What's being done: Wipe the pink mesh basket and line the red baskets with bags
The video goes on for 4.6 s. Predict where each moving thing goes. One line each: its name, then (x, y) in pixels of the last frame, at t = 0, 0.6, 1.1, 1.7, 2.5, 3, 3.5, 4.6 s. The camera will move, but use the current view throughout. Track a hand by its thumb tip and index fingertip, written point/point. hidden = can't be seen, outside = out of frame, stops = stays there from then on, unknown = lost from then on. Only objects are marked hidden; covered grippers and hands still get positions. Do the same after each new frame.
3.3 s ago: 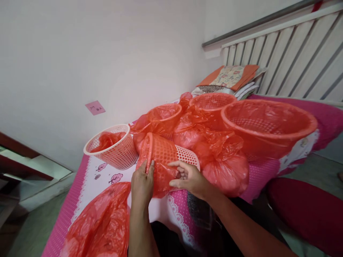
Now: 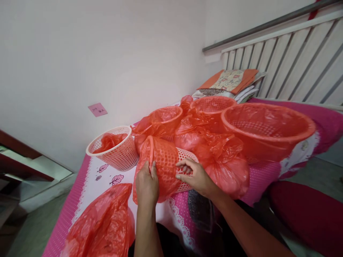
pink mesh basket lined with a red plastic bag: (167, 168) (166, 168) (166, 168) (167, 168) (171, 168) (174, 167) (172, 171) (157, 173)
left hand: (152, 163)/(155, 168) (151, 164)/(153, 168) (151, 164)/(153, 169) (151, 164)/(153, 168) (153, 163)/(155, 166) (156, 153)/(159, 157) (154, 162)/(157, 164) (166, 191)/(170, 195)
right hand: (177, 174)/(177, 168) (176, 171)/(179, 173) (180, 164)/(182, 170) (228, 138)/(230, 127) (256, 221)/(250, 214) (256, 226)/(247, 213) (302, 197)/(282, 189) (169, 133)/(177, 138)

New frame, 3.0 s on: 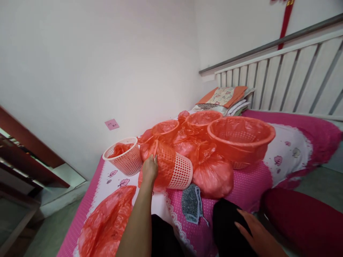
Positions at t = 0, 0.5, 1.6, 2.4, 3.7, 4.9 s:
pink mesh basket lined with a red plastic bag: (168, 168) (167, 171) (155, 171) (160, 177) (160, 190) (161, 191)
left hand: (155, 156)/(157, 160) (153, 163)/(155, 165) (160, 184)/(164, 188) (179, 194)/(177, 189) (130, 169)/(135, 172) (131, 168)/(135, 173)
right hand: (238, 221)/(234, 212) (260, 188)/(253, 185) (165, 141)/(170, 145) (172, 148)/(172, 150) (164, 153)/(165, 155) (163, 155)/(168, 159)

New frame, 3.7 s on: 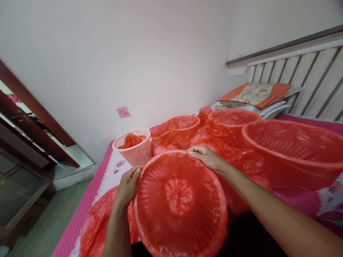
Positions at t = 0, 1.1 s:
right hand: (188, 154)/(187, 156) (185, 156)/(191, 162)

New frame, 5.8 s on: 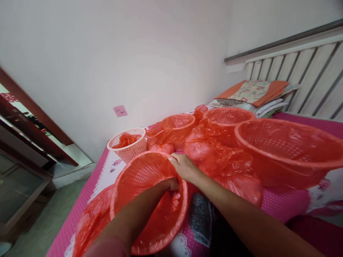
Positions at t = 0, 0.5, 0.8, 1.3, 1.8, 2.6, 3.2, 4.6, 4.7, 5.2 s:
pink mesh basket lined with a red plastic bag: (151, 200) (155, 193) (158, 181) (159, 179) (158, 182) (161, 179) (161, 176) (169, 167) stops
right hand: (170, 158)/(172, 165) (174, 154)/(176, 161) (178, 150)/(183, 157) (184, 149)/(185, 155) (187, 148)/(188, 150) (158, 213)/(162, 209) (159, 197)/(165, 197) (164, 165)/(169, 170) stops

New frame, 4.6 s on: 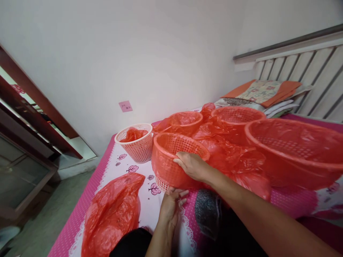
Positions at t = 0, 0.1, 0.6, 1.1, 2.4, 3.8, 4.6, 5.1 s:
pink mesh basket lined with a red plastic bag: (178, 161) (177, 162) (178, 161) (178, 162) (166, 173) (166, 172) (169, 187) (175, 197)
left hand: (184, 190)/(179, 189) (186, 189)/(181, 187) (180, 189)/(176, 187) (170, 189)/(168, 186) (145, 160)/(140, 155) (139, 165)/(135, 160) (144, 169)/(142, 163) (150, 172)/(150, 165)
right hand: (174, 159)/(178, 164) (174, 159)/(178, 164) (173, 160)/(177, 165) (173, 161)/(177, 165) (158, 190)/(160, 187) (191, 141)/(190, 145) (191, 140)/(188, 141) (185, 150)/(189, 156)

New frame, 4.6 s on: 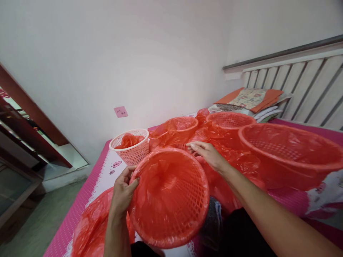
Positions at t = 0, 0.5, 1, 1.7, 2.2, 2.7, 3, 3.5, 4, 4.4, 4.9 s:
pink mesh basket lined with a red plastic bag: (169, 196) (176, 206) (170, 198) (163, 182) (162, 178) (153, 169) (158, 171) (155, 169) (157, 168) (155, 169) (157, 167)
left hand: (143, 177)/(140, 171) (149, 180)/(148, 173) (141, 178)/(138, 171) (134, 177)/(128, 171) (133, 176)/(126, 170) (127, 178)/(120, 175) (131, 178)/(125, 175) (131, 181)/(124, 179) (134, 178)/(127, 177) (132, 180)/(125, 179) (134, 177)/(127, 176)
right hand: (190, 145)/(187, 147) (185, 156)/(188, 161) (190, 146)/(192, 154) (193, 144)/(193, 150) (193, 144)/(192, 149) (187, 149)/(188, 157) (185, 151)/(185, 154) (187, 148)/(187, 154) (184, 152)/(186, 154) (183, 153)/(184, 160) (180, 156)/(188, 159)

